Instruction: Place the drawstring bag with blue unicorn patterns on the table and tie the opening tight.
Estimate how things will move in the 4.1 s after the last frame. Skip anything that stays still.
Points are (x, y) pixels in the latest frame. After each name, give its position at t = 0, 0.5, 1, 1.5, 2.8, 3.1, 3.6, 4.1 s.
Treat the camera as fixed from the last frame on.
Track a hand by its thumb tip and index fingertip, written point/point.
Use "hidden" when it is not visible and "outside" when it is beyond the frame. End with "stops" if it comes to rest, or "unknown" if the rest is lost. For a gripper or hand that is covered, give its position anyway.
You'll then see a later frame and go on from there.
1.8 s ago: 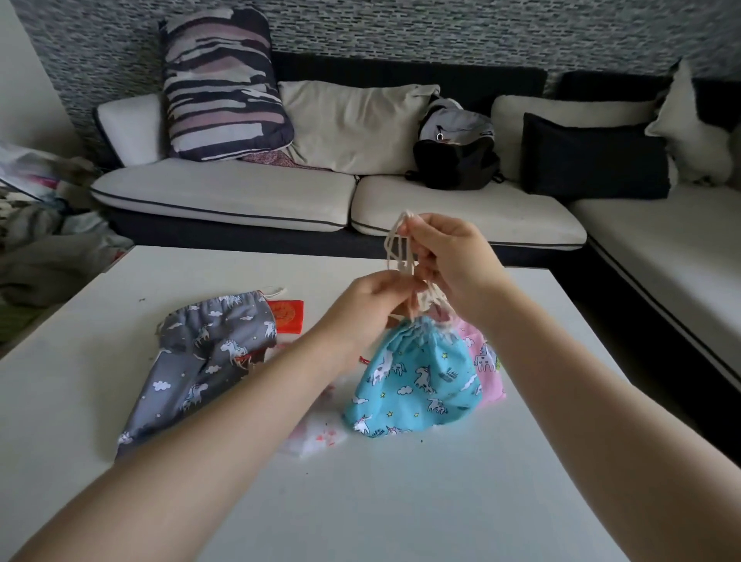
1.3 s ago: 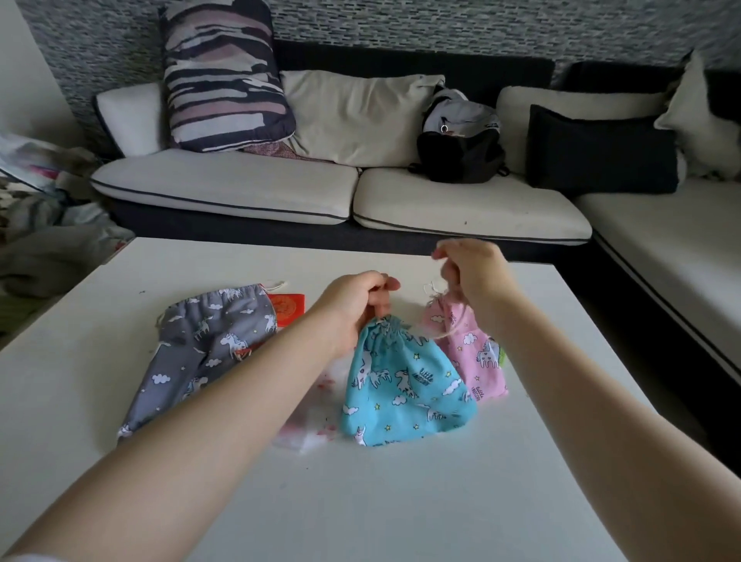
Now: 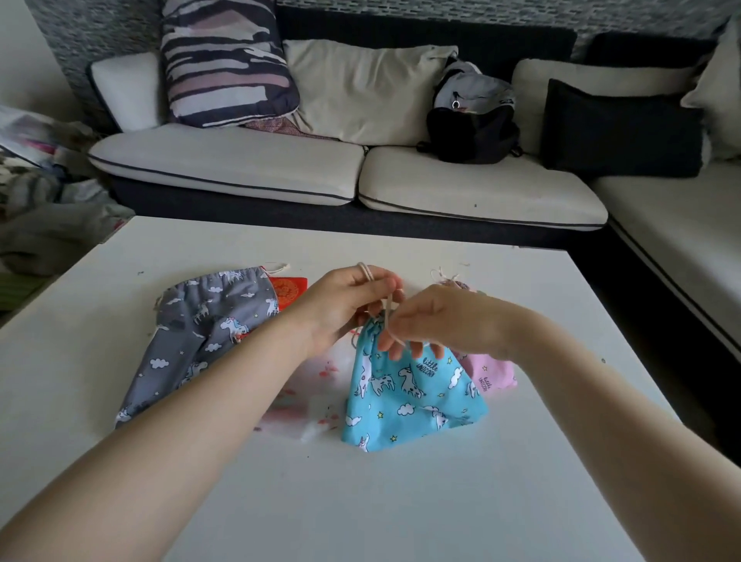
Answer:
blue unicorn drawstring bag: (408, 392) (412, 384) (408, 387) (415, 384) (406, 388) (402, 396) (419, 407) (419, 410)
left hand: (395, 286)/(402, 289) (390, 289)/(403, 279) (383, 276)/(374, 270) (401, 277)/(394, 274) (352, 302)/(346, 321) (359, 292)/(352, 314) (361, 324)/(347, 342) (402, 289)/(420, 306)
right hand: (388, 326)/(383, 358) (387, 293)/(389, 299) (380, 319)/(382, 322) (396, 302)/(396, 296) (471, 294)/(458, 296) (445, 297)/(397, 321) (444, 297)/(440, 299) (409, 306)/(414, 307)

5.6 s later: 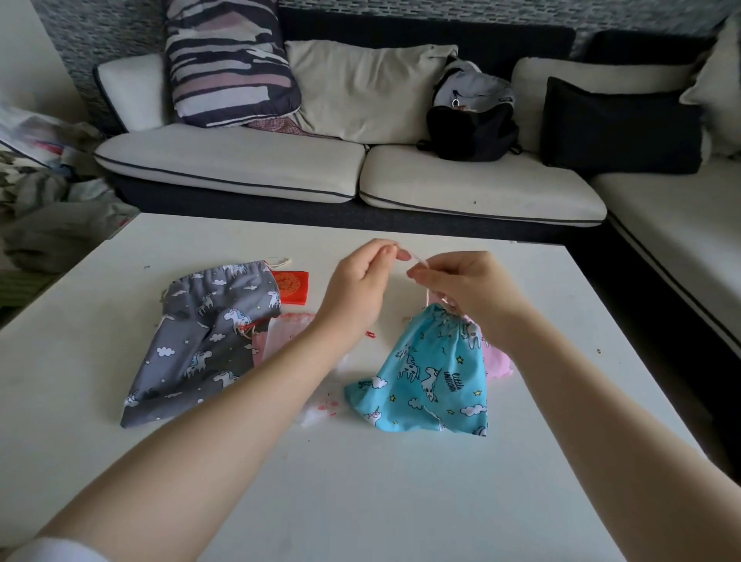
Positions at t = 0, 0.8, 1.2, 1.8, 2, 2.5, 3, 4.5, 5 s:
blue unicorn drawstring bag: (431, 378) (420, 361) (409, 360) (406, 365) (405, 366) (405, 375) (401, 364) (396, 359) (400, 372)
left hand: (388, 245)/(411, 256) (419, 270)/(419, 290) (386, 273)/(391, 291) (397, 281)/(401, 305) (399, 276)/(402, 296) (391, 286)/(389, 283) (390, 278)/(386, 275) (350, 278)/(352, 260) (369, 257)/(395, 285)
right hand: (411, 271)/(407, 278) (423, 252)/(413, 244) (443, 248)/(438, 237) (390, 256)/(383, 247) (396, 284)/(380, 267) (415, 287)/(406, 283) (404, 284)/(404, 289) (421, 279)/(418, 294) (429, 274)/(417, 291)

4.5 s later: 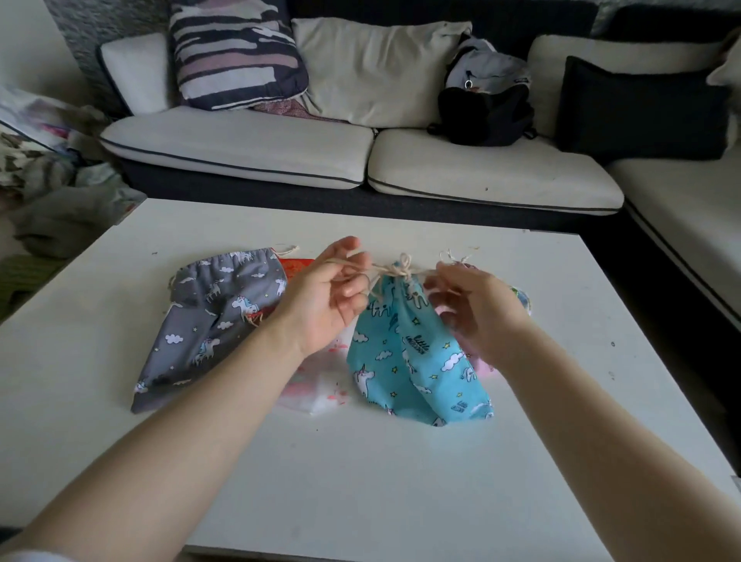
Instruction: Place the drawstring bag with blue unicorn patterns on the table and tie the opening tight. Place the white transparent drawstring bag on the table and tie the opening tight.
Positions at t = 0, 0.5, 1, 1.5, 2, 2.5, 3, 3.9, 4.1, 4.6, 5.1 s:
blue unicorn drawstring bag: (411, 353) (414, 366) (471, 330) (486, 313) (478, 333) stops
translucent white bag with red drawstring: (318, 377) (318, 377) (318, 377) (330, 346) (322, 335) (293, 234) (376, 320) (429, 365) (430, 363) (455, 378) (425, 383)
left hand: (362, 267)/(364, 248) (381, 246)/(408, 275) (408, 317)/(412, 297) (321, 314)/(336, 308) (312, 306)/(296, 322) (338, 235)/(347, 245) (318, 239)/(324, 246) (433, 279)/(447, 281) (405, 267)/(421, 285) (436, 299)/(434, 326) (399, 279)/(416, 296)
right hand: (435, 269)/(432, 284) (443, 264)/(431, 281) (474, 298)/(488, 260) (449, 343)/(439, 324) (357, 336)/(354, 333) (397, 233)/(376, 250) (500, 266)/(500, 267) (437, 241)/(429, 260) (459, 253)/(441, 268) (423, 220)/(401, 230) (428, 279)/(423, 286)

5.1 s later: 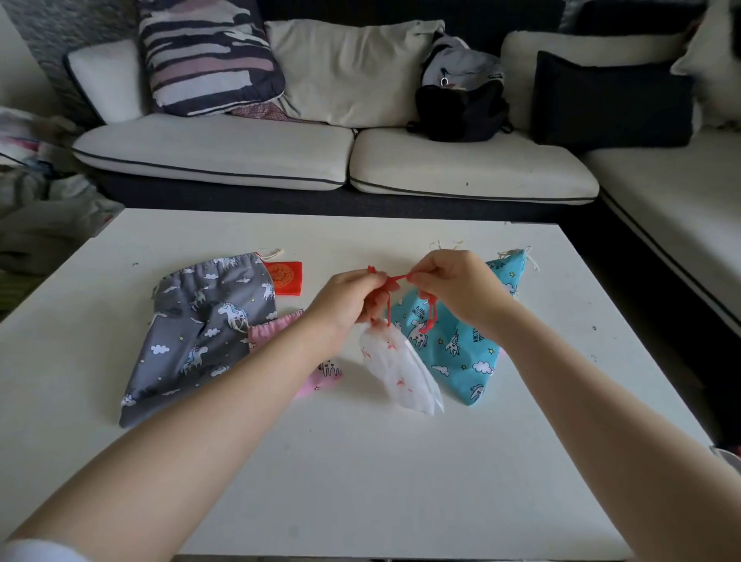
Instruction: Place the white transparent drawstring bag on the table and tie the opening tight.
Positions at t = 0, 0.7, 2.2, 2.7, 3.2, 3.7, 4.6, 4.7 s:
translucent white bag with red drawstring: (398, 369) (378, 349) (374, 341) (377, 355) (386, 365) (384, 366) (388, 372) (389, 373)
left hand: (383, 276)/(400, 292) (373, 288)/(383, 279) (357, 284)/(320, 310) (374, 269)/(378, 293) (398, 292)/(409, 308) (374, 299)/(368, 320) (379, 308)/(382, 324) (372, 306)/(376, 324)
right hand: (410, 274)/(406, 282) (384, 301)/(379, 305) (455, 245)/(462, 250) (373, 312)/(393, 328) (389, 278)/(402, 309) (403, 244)/(378, 232) (379, 312)/(372, 310) (380, 308)/(373, 310)

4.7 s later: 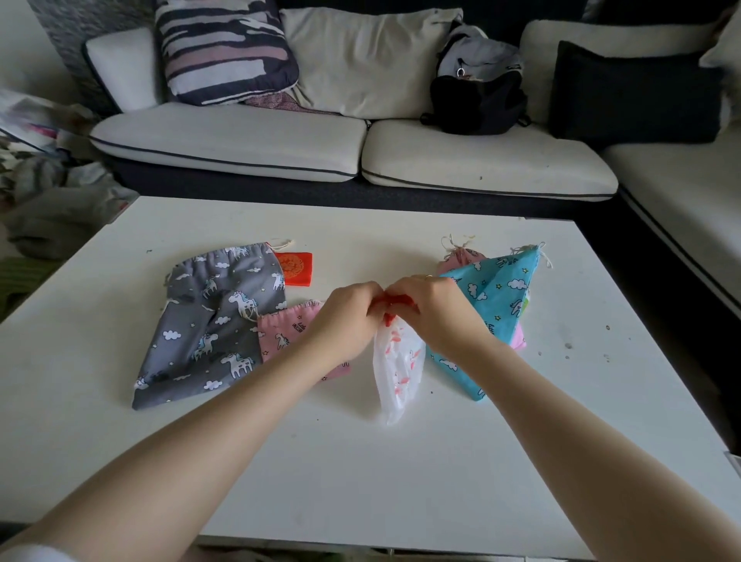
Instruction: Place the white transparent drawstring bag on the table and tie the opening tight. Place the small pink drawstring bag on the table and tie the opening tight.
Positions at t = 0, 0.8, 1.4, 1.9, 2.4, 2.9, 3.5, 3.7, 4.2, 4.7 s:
translucent white bag with red drawstring: (397, 365) (400, 362) (395, 358) (401, 356) (458, 355) (421, 329) (414, 304) stops
small pink unicorn drawstring bag: (292, 333) (292, 333) (292, 333) (292, 333) (292, 333) (292, 333) (310, 351) (304, 356) (338, 356) (416, 353)
left hand: (382, 298)/(386, 316) (401, 291)/(390, 286) (355, 308)/(349, 304) (367, 294)/(366, 302) (397, 281)/(410, 259) (381, 321)/(397, 313) (317, 339)/(293, 303) (313, 353)/(290, 308) (355, 327)/(342, 321) (376, 313)/(359, 317)
right hand: (390, 300)/(383, 302) (397, 291)/(393, 299) (417, 309)/(418, 300) (405, 321)/(396, 294) (481, 281)/(470, 277) (408, 374)/(405, 343) (383, 329)/(379, 311) (377, 338)/(371, 328) (361, 315)/(364, 327) (443, 287)/(435, 301)

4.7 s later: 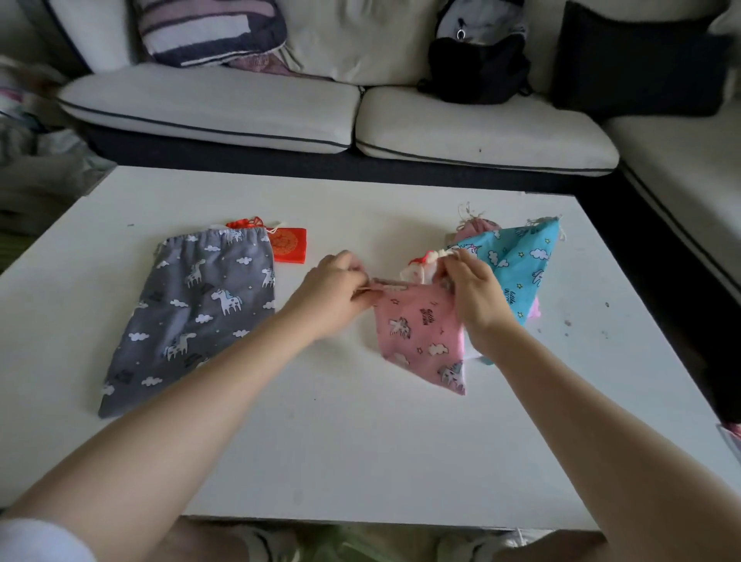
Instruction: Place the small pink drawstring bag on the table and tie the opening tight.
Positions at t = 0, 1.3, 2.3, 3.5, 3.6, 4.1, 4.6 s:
small pink unicorn drawstring bag: (421, 333) (418, 331) (386, 384) (383, 369) (388, 373) (390, 363) (391, 362)
left hand: (377, 290)/(358, 294) (434, 275)/(440, 281) (399, 295)/(404, 320) (401, 301)/(406, 303) (403, 310)/(410, 309) (390, 283)/(402, 301) (357, 293)/(364, 292)
right hand: (448, 263)/(440, 278) (434, 218)/(426, 245) (396, 299)/(399, 320) (401, 316)/(392, 320) (407, 321)/(391, 321) (417, 291)/(410, 293) (433, 293)/(429, 292)

